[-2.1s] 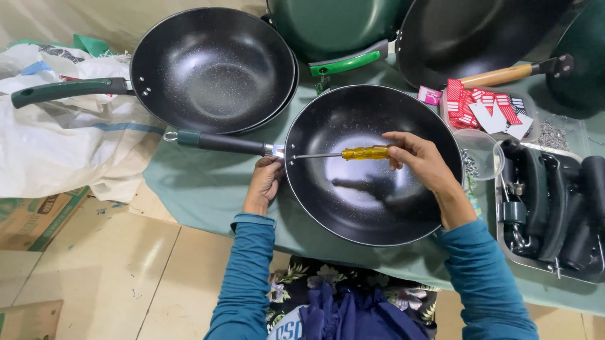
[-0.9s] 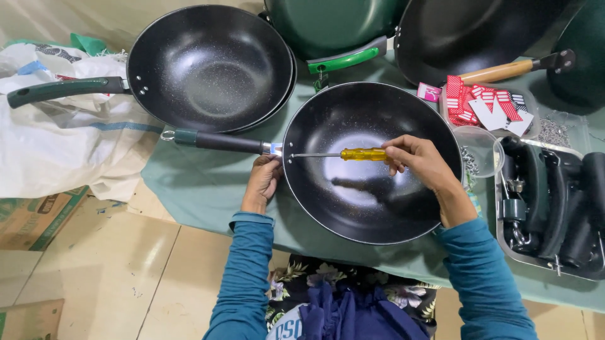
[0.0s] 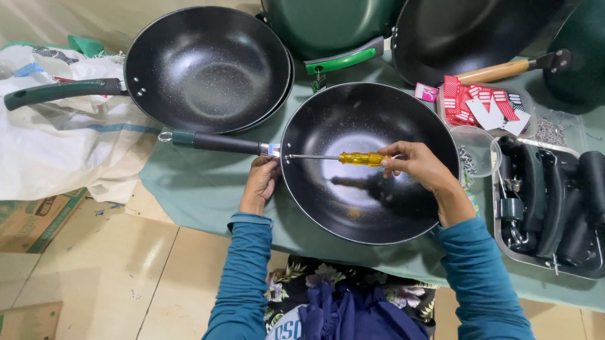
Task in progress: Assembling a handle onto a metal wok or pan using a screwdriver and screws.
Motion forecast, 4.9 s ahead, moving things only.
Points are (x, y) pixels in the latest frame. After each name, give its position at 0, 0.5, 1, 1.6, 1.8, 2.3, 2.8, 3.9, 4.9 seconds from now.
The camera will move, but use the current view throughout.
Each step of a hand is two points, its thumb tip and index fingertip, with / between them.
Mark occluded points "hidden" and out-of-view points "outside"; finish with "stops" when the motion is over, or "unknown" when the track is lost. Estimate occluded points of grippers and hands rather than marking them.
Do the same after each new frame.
right hand: (383, 163)/(381, 153) (384, 153)/(378, 153) (385, 154)/(382, 145) (385, 155)/(381, 145) (386, 146)/(379, 143) (385, 151)/(381, 140) (385, 155)/(382, 135) (382, 153)/(383, 132) (385, 148)/(382, 140)

